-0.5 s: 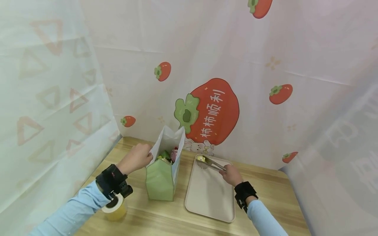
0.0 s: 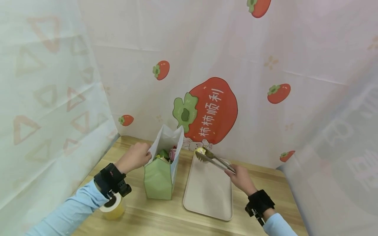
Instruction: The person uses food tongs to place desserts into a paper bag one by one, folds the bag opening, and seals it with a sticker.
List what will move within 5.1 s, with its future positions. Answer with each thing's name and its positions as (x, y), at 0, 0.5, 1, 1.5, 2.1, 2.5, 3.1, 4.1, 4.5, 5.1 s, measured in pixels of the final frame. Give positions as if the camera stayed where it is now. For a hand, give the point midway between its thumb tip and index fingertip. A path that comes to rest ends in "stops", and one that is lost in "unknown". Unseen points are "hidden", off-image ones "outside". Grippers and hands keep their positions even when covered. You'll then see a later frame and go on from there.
metal food tongs: (217, 161) (219, 151) (186, 146) (169, 156) (169, 154) (186, 146) (236, 152) (226, 187) (226, 189) (227, 196)
small yellow dessert: (200, 151) (195, 134) (166, 138) (163, 158) hidden hidden hidden (170, 162) stops
left hand: (145, 155) (145, 155) (143, 156) (145, 156) (145, 156) (144, 155) (149, 156) (149, 154) (149, 154) (163, 155)
right hand: (224, 173) (228, 168) (199, 149) (183, 150) (181, 152) (198, 147) (238, 168) (223, 203) (222, 206) (198, 142)

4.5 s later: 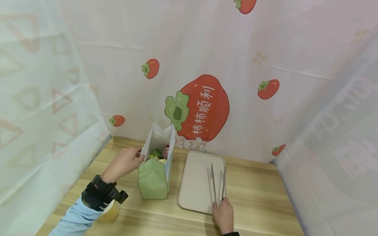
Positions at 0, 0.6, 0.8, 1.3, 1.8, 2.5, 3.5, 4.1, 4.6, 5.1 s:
green and blue paper bag: (157, 168) (159, 168) (159, 168) (161, 166) (158, 167) (169, 178) (193, 219) stops
left hand: (141, 154) (155, 154) (156, 156) (151, 160) (141, 164) (146, 162) (175, 197) (179, 205) (178, 206) (183, 209)
right hand: (216, 203) (190, 140) (170, 130) (156, 134) (160, 137) (187, 152) (216, 206) (210, 211) (208, 211) (200, 210)

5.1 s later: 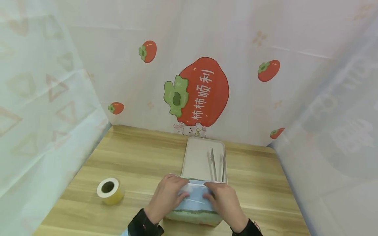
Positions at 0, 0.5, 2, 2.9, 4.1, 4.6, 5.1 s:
green and blue paper bag: (195, 202) (195, 200) (198, 203) (200, 204) (203, 206) (198, 204) (198, 204)
left hand: (185, 191) (187, 188) (195, 188) (179, 187) (167, 187) (138, 184) (99, 192)
right hand: (202, 192) (202, 191) (204, 191) (212, 195) (216, 194) (197, 169) (102, 141)

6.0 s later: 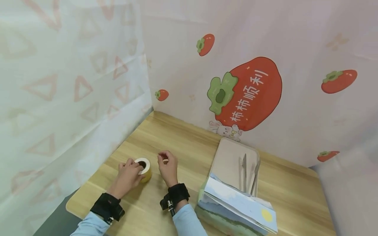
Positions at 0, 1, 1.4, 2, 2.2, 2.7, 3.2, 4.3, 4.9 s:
right hand: (154, 155) (147, 168) stops

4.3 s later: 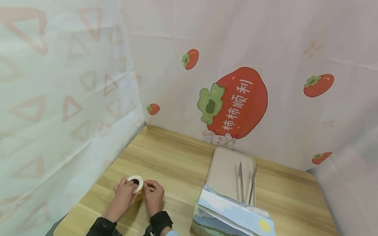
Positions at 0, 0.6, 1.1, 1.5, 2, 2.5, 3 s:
yellow sticker strip: hidden hidden hidden (154, 186) (159, 177) (154, 178) (150, 182)
left hand: (137, 193) (136, 194) (136, 193) (136, 190) (138, 184) (151, 182) (145, 180)
right hand: (139, 183) (139, 184) (142, 186) (161, 182) (162, 177) (153, 178) (148, 174)

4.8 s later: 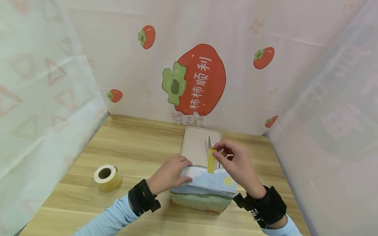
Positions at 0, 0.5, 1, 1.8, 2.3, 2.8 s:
green and blue paper bag: (203, 189) (201, 185) (201, 184) (201, 181) stops
yellow sticker strip: (211, 161) (206, 187) stops
right hand: (210, 154) (204, 179) (203, 181) (202, 183) (201, 187) (202, 190)

